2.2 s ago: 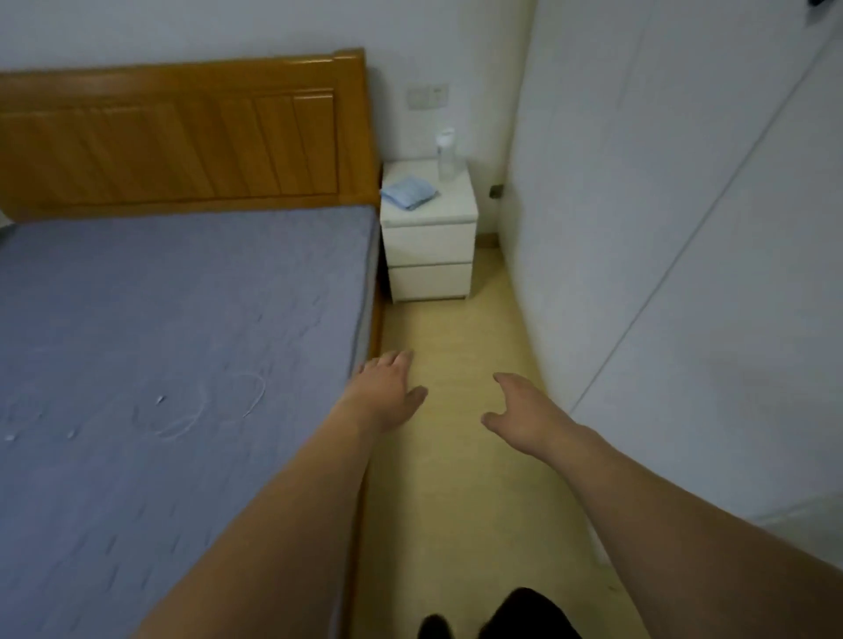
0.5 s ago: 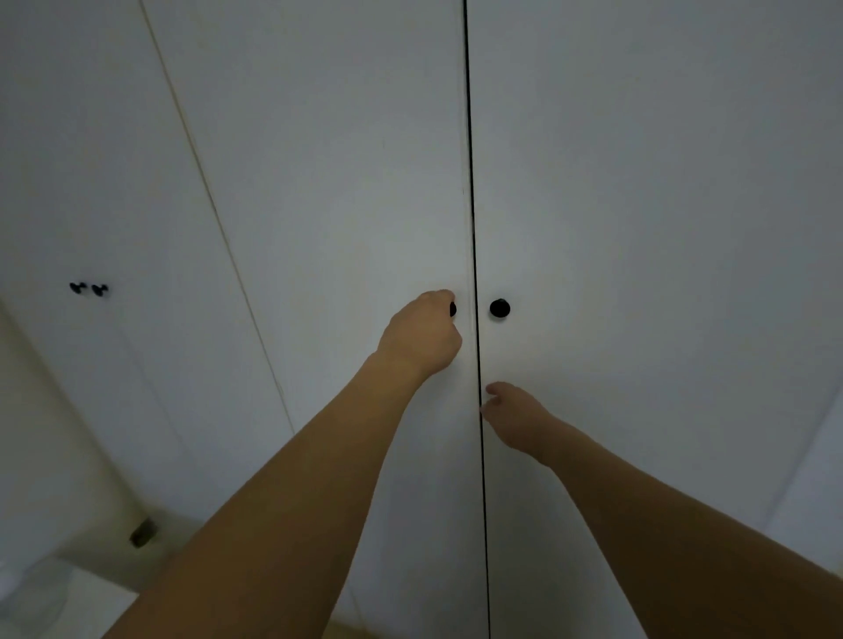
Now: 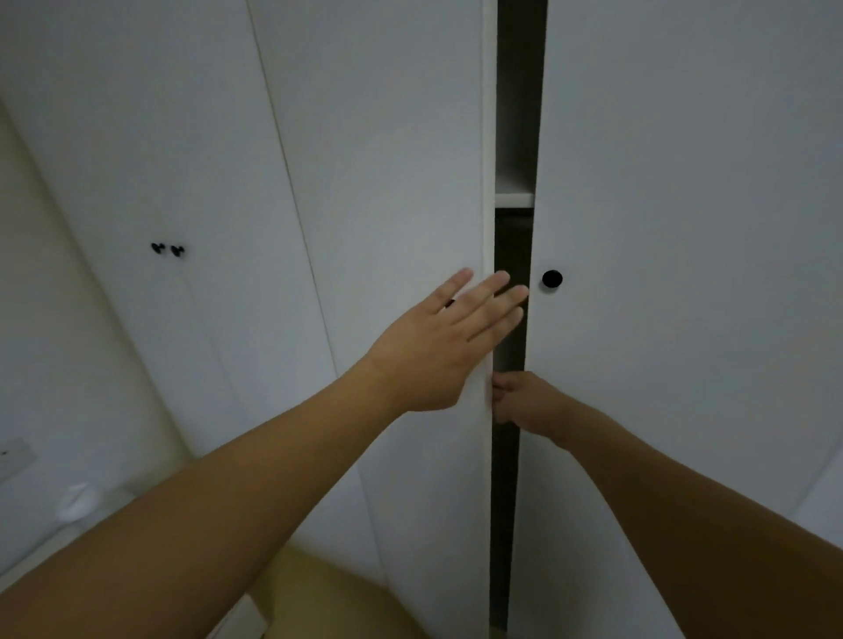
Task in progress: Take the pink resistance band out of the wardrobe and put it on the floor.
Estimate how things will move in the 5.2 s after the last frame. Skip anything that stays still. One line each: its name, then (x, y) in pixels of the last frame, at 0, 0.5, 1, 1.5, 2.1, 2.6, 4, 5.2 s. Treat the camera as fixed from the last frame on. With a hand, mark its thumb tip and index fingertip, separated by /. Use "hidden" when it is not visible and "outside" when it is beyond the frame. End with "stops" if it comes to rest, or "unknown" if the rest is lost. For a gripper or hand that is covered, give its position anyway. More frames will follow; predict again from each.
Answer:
white wardrobe door with black knob: (402, 270) (319, 296) (236, 315) (377, 542) stops
white wardrobe door with black knob: (685, 290) (685, 290) (685, 290) (685, 290) (685, 290) (639, 319) outside (757, 584)
left hand: (465, 351)/(515, 302) (313, 406)/(353, 359) (106, 392)/(147, 343) (282, 398)/(298, 343) (482, 400)/(506, 359) (500, 409)/(526, 382) outside (464, 470)/(466, 448)
right hand: (489, 407)/(475, 401) (335, 461)/(349, 465) (203, 498)/(209, 433) (406, 405)/(422, 389) (509, 318)/(554, 347) (522, 337)/(546, 378) outside (505, 497)/(526, 494)

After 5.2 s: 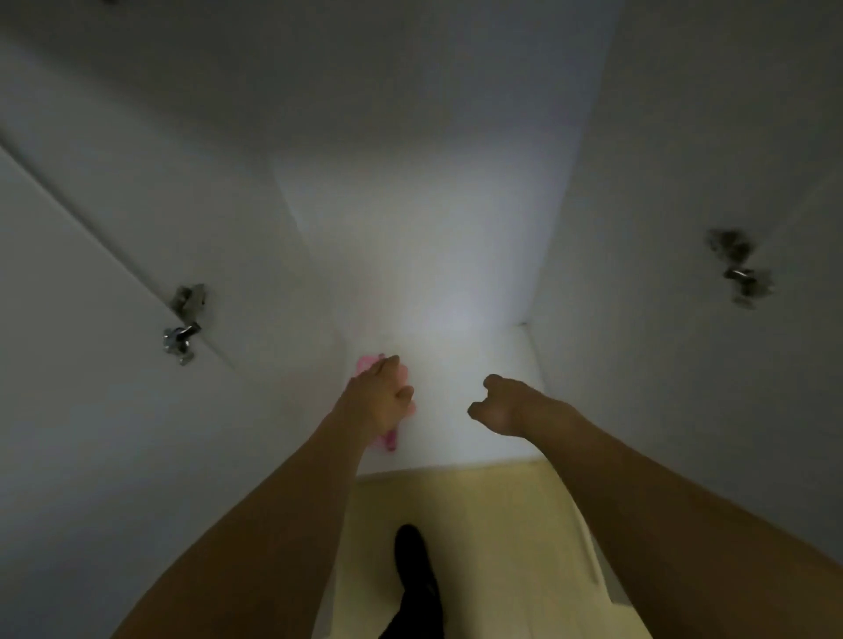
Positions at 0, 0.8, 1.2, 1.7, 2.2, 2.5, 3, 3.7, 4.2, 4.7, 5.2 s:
pink resistance bands and peach dumbbell bundle: (389, 402) (389, 402) (389, 402) (389, 402) (367, 407) (369, 407) (372, 404) (370, 402) (378, 398) (363, 386) outside
left hand: (407, 385)/(396, 354) (360, 402)/(343, 393) (356, 424)/(348, 413) (345, 423)/(340, 418) (348, 424)/(343, 419) (349, 422)/(345, 416) (356, 418)/(352, 410) (354, 416)/(349, 409) (363, 415)/(356, 404) (346, 422)/(333, 404) (272, 514)/(240, 479)
right hand: (474, 403)/(488, 384) (387, 378)/(395, 383) (384, 398)/(405, 389) (360, 403)/(391, 377) (375, 400)/(394, 380) (384, 391)/(393, 380) (384, 398)/(397, 387) (385, 391)/(388, 388) (395, 391)/(394, 387) (392, 389)/(389, 388) (367, 452)/(357, 437)

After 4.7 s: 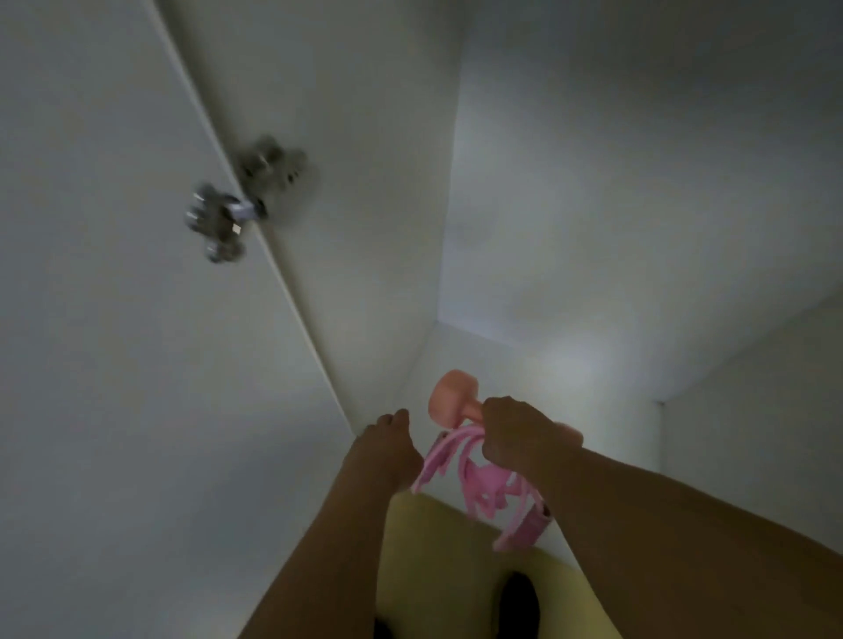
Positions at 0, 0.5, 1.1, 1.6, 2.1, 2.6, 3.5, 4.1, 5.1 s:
white wardrobe door with black knob: (132, 369) (132, 369) outside outside outside outside outside (563, 88) (563, 88)
pink resistance bands and peach dumbbell bundle: (485, 461) outside outside outside outside outside outside outside hidden
left hand: (407, 446)/(401, 407) outside/(172, 540) unknown
right hand: (492, 434)/(487, 429) outside/(440, 613) unknown

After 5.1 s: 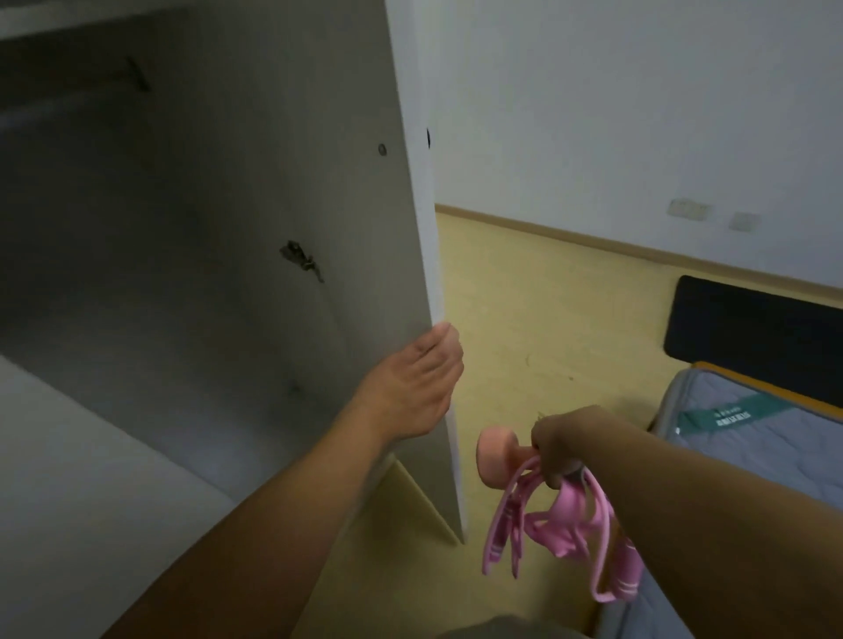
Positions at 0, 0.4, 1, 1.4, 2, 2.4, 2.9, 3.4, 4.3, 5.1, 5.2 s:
white wardrobe door with black knob: (375, 224) (257, 262) (192, 271) (190, 268) hidden hidden hidden hidden hidden hidden hidden
pink resistance bands and peach dumbbell bundle: (553, 507) (420, 527) (293, 526) (347, 476) (501, 318) (553, 253) (636, 211) (748, 182) outside outside outside
left hand: (449, 386)/(442, 354) (274, 465)/(289, 407) (126, 436)/(122, 385) (215, 409)/(191, 361) (484, 311)/(473, 253) (539, 249)/(543, 208) (615, 202)/(641, 191) (745, 172)/(779, 153) outside outside outside
right hand: (551, 481)/(546, 464) (419, 508)/(423, 493) (296, 502)/(304, 490) (353, 453)/(358, 446) (502, 306)/(505, 306) (553, 241)/(557, 244) (637, 199)/(641, 204) (751, 174)/(753, 176) outside outside outside

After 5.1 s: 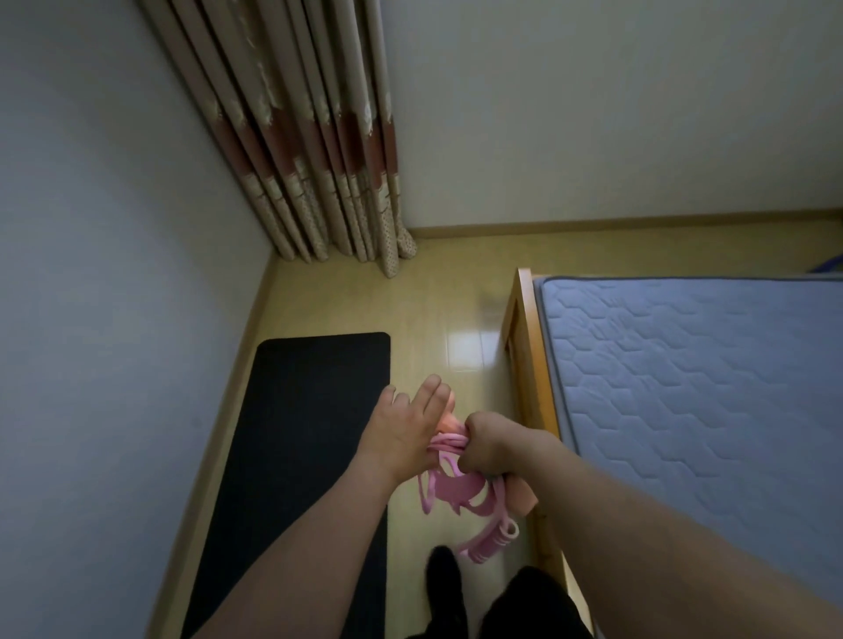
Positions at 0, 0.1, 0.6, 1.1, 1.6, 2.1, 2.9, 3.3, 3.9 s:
pink resistance bands and peach dumbbell bundle: (468, 477) (465, 420) (422, 338) (413, 358) (426, 365) (419, 367) (429, 368) stops
left hand: (437, 450)/(441, 389) (438, 402)/(443, 350) (406, 342)/(414, 310) (409, 347)/(422, 333) (420, 385)/(423, 378) (414, 392)/(416, 395) (434, 364)/(434, 363) (429, 363)/(430, 366) (422, 373)/(415, 371)
right hand: (461, 466)/(459, 456) (458, 413)/(458, 404) (421, 340)/(420, 334) (415, 361)/(416, 357) (433, 376)/(433, 374) (422, 367)/(423, 367) (446, 360)/(439, 364) (441, 364)/(439, 367) (441, 366)/(438, 367)

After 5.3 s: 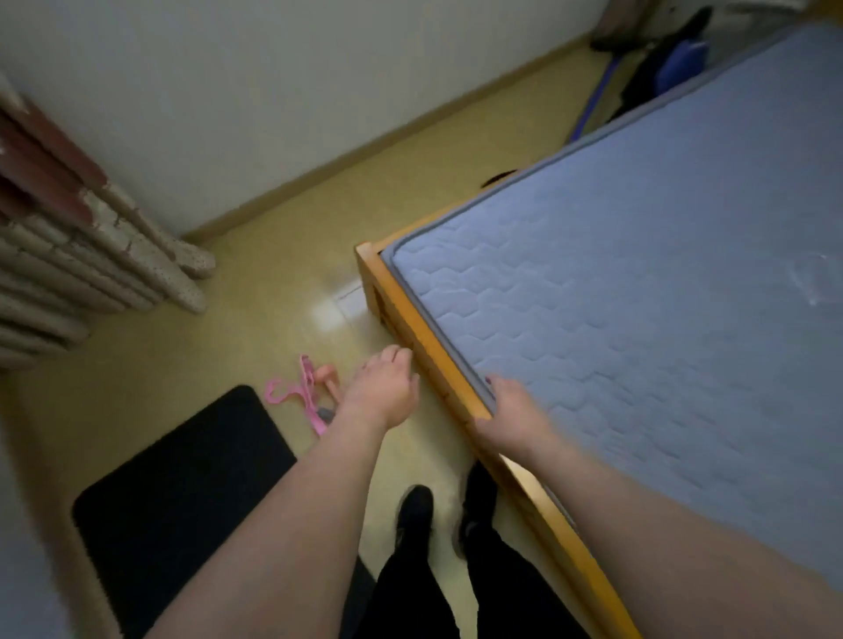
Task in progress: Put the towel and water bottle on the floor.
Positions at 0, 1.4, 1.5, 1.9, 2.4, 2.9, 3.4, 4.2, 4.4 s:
left hand: (413, 371)/(407, 355) outside unknown

